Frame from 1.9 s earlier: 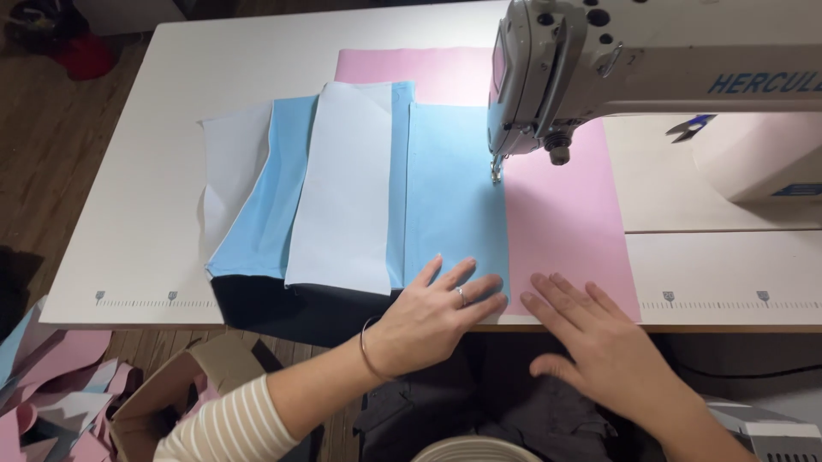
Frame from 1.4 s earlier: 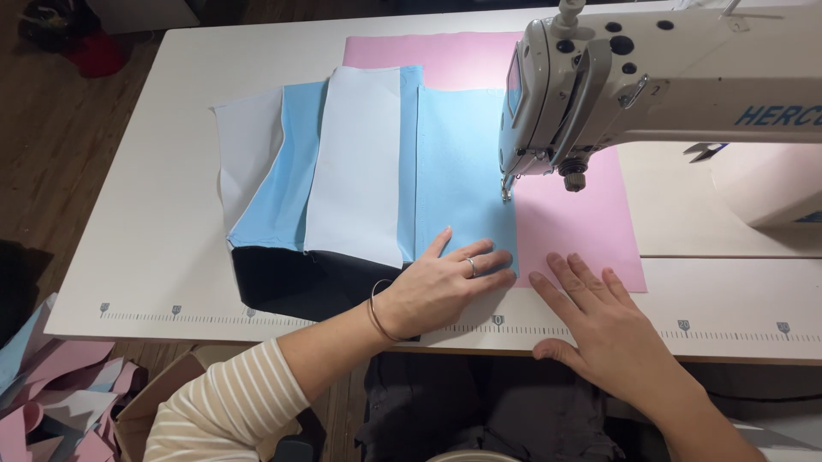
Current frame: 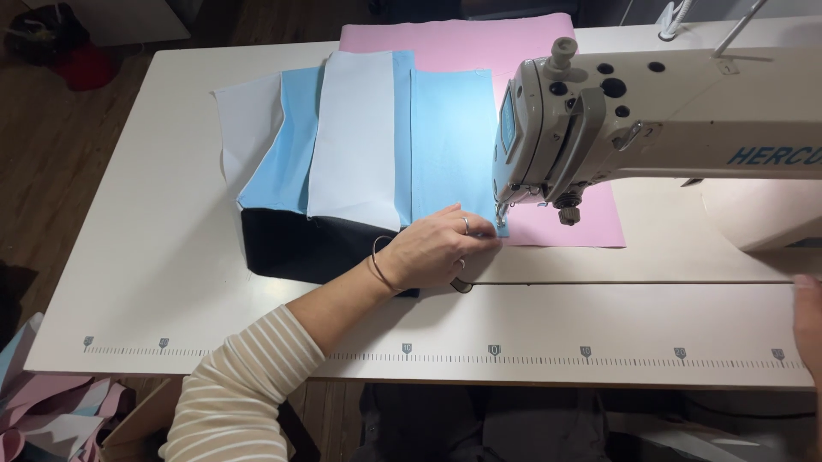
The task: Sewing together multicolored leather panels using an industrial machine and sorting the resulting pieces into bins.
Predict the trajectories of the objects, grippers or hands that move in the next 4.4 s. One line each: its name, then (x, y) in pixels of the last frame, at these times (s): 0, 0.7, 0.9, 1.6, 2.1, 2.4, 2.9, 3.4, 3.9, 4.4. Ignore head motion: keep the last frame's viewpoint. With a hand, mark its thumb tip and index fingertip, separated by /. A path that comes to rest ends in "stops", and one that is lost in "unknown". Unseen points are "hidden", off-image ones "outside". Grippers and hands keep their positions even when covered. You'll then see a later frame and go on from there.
pink sheet sewn to blue, white and black striped panel: (417, 154) (417, 138) (417, 137) (418, 140) (416, 141) (414, 142) (377, 143) (381, 147) (271, 290) (282, 336)
blue-handled thread snips: (694, 181) (694, 181) (694, 181) (694, 181) (694, 181) hidden hidden hidden (500, 391) (341, 370)
left hand: (460, 251)/(498, 247) (462, 233)/(496, 231) (464, 232)/(496, 228) (455, 242)/(491, 235) (467, 223)/(482, 221) (465, 212)/(468, 206) (449, 192)/(450, 194) (449, 191)/(450, 192) (315, 382)/(328, 375) (322, 220)/(318, 209)
right hand: (803, 279)/(799, 272) (782, 286)/(771, 298) (781, 284)/(773, 293) (796, 294)/(780, 284) (683, 228)/(674, 219) (646, 110)/(656, 108) (611, 123)/(625, 117) (623, 151)/(639, 144) (537, 365)/(504, 346) (397, 351)/(369, 324)

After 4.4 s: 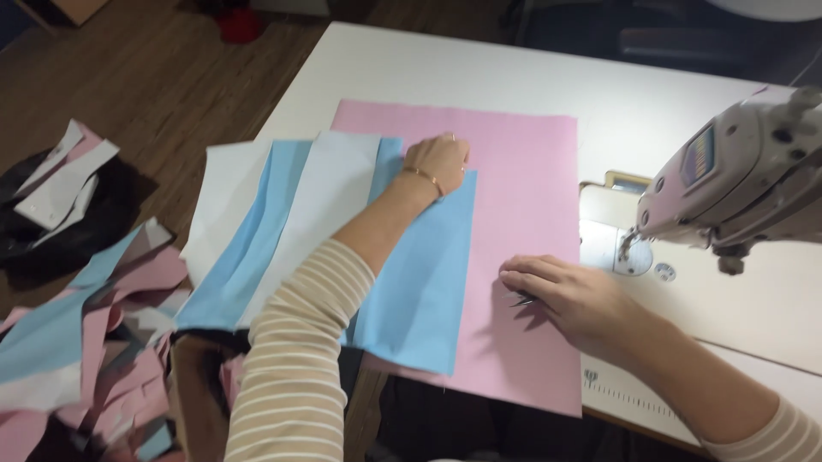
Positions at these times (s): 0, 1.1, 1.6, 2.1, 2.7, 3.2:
pink sheet sewn to blue, white and black striped panel: (405, 263) (390, 255) (395, 205) (385, 240) (397, 259) (404, 254)
blue-handled thread snips: (527, 299) (560, 116) (468, 280) (443, 325) (475, 209) (527, 279)
left hand: (463, 168)/(461, 156) (374, 212)/(378, 170) (448, 299)/(458, 244) (447, 203)/(439, 196) (435, 193)/(434, 193) (187, 155)/(178, 150)
right hand: (525, 310)/(504, 276) (546, 130)/(578, 121) (463, 251)/(457, 250) (454, 319)/(445, 301) (482, 207)/(499, 215) (514, 298)/(522, 256)

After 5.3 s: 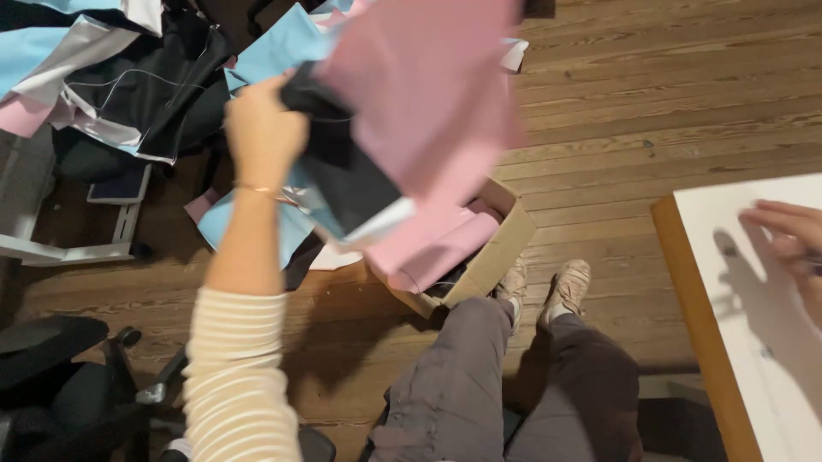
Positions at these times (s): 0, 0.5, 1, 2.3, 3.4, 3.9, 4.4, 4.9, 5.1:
pink sheet sewn to blue, white and black striped panel: (392, 115) (210, 75) hidden hidden hidden hidden hidden hidden hidden
blue-handled thread snips: (813, 262) (785, 247) (760, 234) hidden outside hidden hidden hidden hidden
cardboard box of pink leather pieces: (456, 250) (456, 250) (447, 237) hidden (488, 9) stops
left hand: (293, 109)/(292, 71) (258, 141)/(233, 90) (449, 275)/(431, 264) outside outside outside outside outside outside

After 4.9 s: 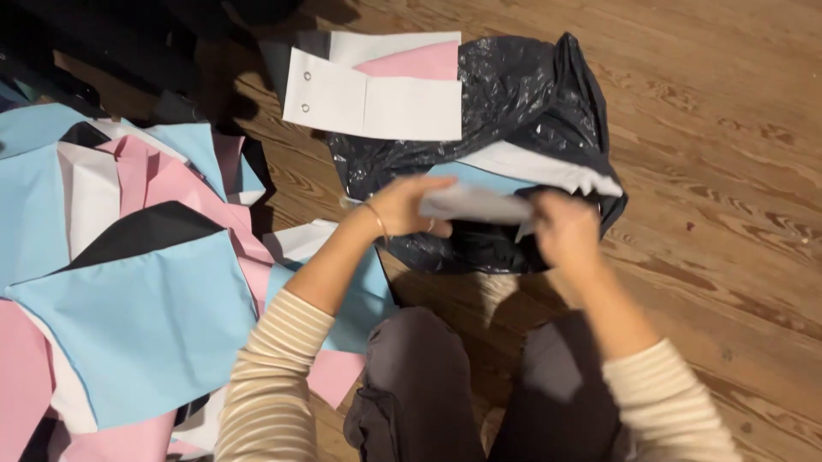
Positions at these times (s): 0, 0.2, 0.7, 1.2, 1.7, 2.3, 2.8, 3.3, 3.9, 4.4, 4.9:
bunch of blue, black and white panels: (482, 199) (453, 143) (344, 8) (439, 135) (452, 145) (438, 159) (431, 159) (426, 155) (428, 165) (439, 105) (439, 145)
large black plastic bag: (501, 135) (501, 135) (501, 135) (564, 185) (564, 166) (557, 153) (550, 146) (547, 142) (538, 147) (524, 150) (549, 149)
left hand: (442, 231)/(455, 180) (457, 143)/(435, 98) (385, 24)/outside (441, 201)/(447, 179) (441, 215)/(449, 213) (408, 200)/(404, 198) (409, 193)/(405, 181) (420, 171)/(407, 174) (450, 213)/(436, 211) (421, 132)/(406, 124) (438, 208)/(437, 205)
right hand: (538, 216)/(533, 203) (530, 117)/(519, 104) (544, 191)/(536, 200) (506, 225)/(511, 232) (506, 214)/(502, 218) (499, 232)/(502, 240) (494, 238)/(503, 229) (492, 236)/(501, 228) (493, 231)/(500, 222) (502, 230)/(499, 225) (495, 226)/(500, 223)

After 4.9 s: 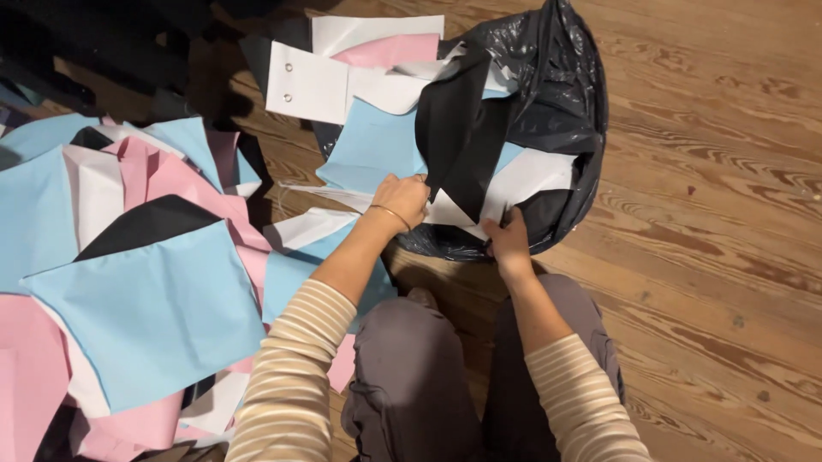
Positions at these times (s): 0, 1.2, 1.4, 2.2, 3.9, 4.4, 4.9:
blue-handled thread snips: (506, 217) hidden hidden hidden (529, 289) (454, 200) hidden
bunch of blue, black and white panels: (417, 141) (364, 52) (349, 26) (375, 124) hidden (291, 167) (289, 172)
large black plastic bag: (533, 135) (475, 157) (486, 166) (481, 179) (317, 426) stops
right hand: (485, 220)/(490, 217) (511, 217)/(505, 215) (480, 230)/(474, 226) (490, 246)/(480, 238) (502, 287)/(501, 285) (416, 208)/(447, 140) (501, 123)/(473, 126)

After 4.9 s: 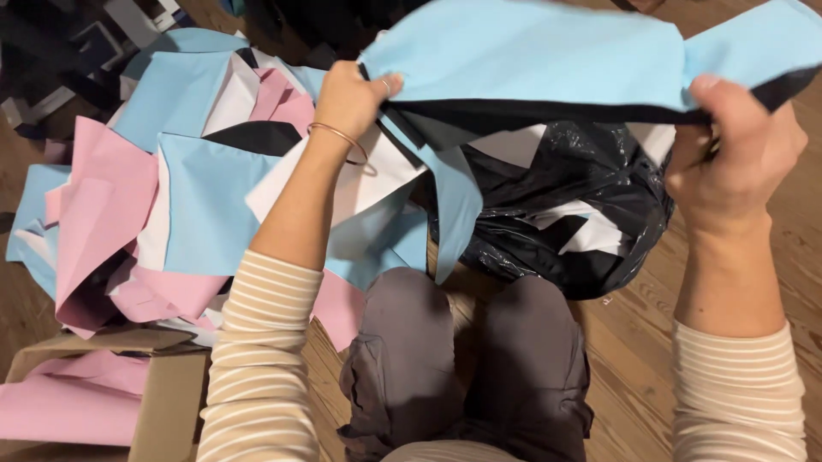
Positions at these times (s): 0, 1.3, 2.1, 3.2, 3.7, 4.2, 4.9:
bunch of blue, black and white panels: (501, 90) (432, 176) (459, 176) (472, 192) (478, 194) (469, 190) (517, 135)
left hand: (402, 82)/(386, 81) (429, 165)/(424, 158) (454, 159)/(443, 153) (421, 182)/(422, 180) (417, 177)/(419, 172) (426, 172)/(426, 167) (502, 49)/(483, 71)
right hand: (702, 109)/(708, 89) (475, 237)/(465, 183) (517, 243)/(517, 212) (537, 273)/(579, 244) (614, 248)/(624, 246) (553, 252)/(566, 229) (474, 290)/(456, 262)

